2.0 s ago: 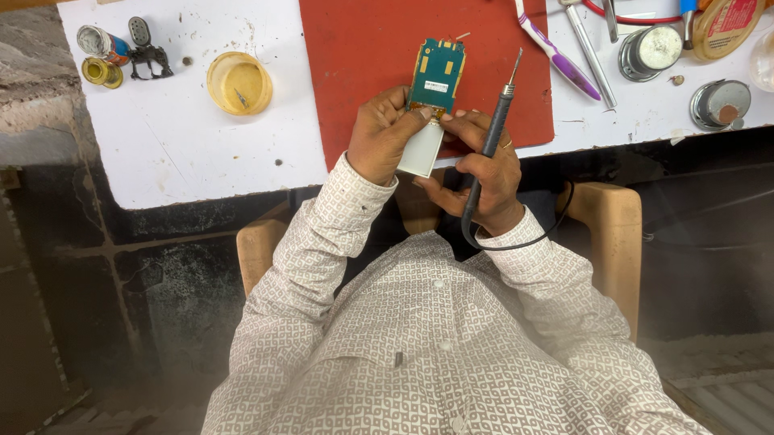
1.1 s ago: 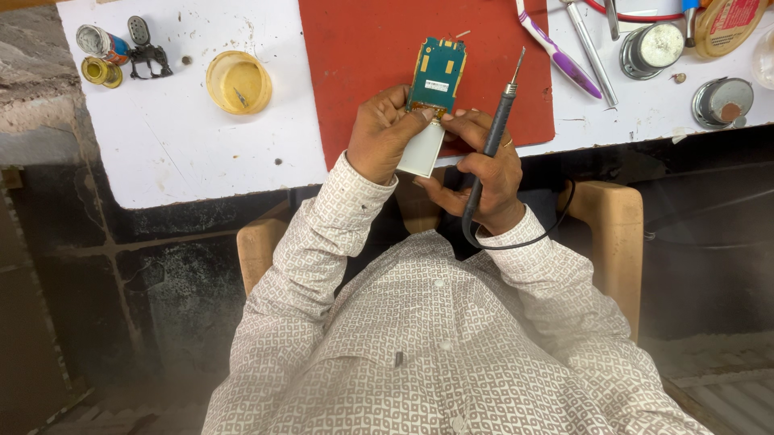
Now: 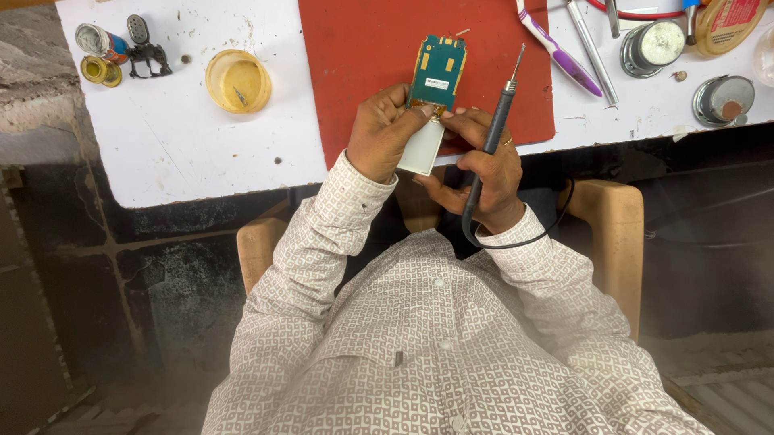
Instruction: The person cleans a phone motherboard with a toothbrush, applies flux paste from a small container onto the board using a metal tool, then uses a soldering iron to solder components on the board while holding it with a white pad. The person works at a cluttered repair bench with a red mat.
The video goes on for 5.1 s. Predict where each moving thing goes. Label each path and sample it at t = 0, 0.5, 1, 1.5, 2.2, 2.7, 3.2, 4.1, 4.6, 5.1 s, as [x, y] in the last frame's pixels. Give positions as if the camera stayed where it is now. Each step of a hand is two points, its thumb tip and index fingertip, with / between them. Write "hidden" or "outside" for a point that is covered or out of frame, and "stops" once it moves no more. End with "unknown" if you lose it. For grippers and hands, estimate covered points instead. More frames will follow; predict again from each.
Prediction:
soldering iron with dark gray handle: [497, 127] [495, 127] [494, 128] [508, 127] [518, 158] [517, 155] [518, 150] [517, 148] stops
left hand: [428, 105]/[436, 99] [429, 105]/[437, 99] [429, 104]/[436, 99] [429, 105]/[437, 99] [419, 88]/[423, 89] stops
right hand: [415, 174]/[460, 158] [415, 175]/[460, 159] [414, 174]/[459, 159] [471, 188]/[482, 145] [493, 145]/[499, 125] [493, 132]/[494, 122] [497, 123]/[489, 120] [495, 122]/[488, 118] stops

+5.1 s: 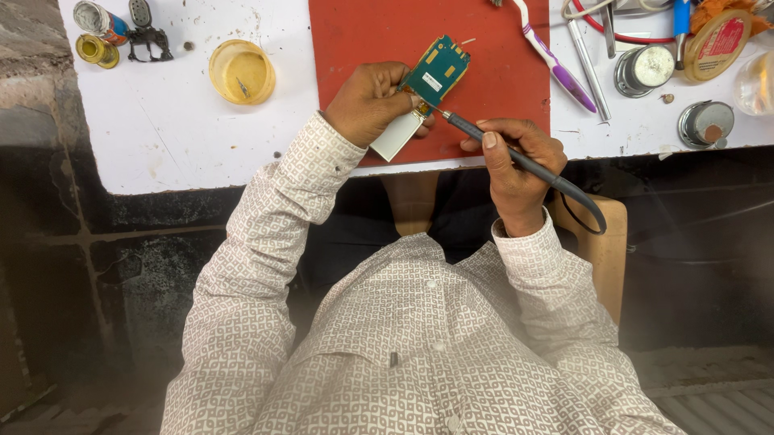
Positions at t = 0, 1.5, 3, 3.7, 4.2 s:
soldering iron with dark gray handle: [510, 153] [497, 148] [540, 162] [527, 168] [520, 188]
left hand: [420, 94]/[426, 94] [418, 96]/[425, 94] [430, 113]/[436, 95] [417, 144]/[404, 89] [394, 147]/[379, 85]
right hand: [489, 129]/[482, 123] [473, 129]/[469, 119] [534, 145]/[533, 129] [500, 158]/[511, 138] [487, 162]/[498, 152]

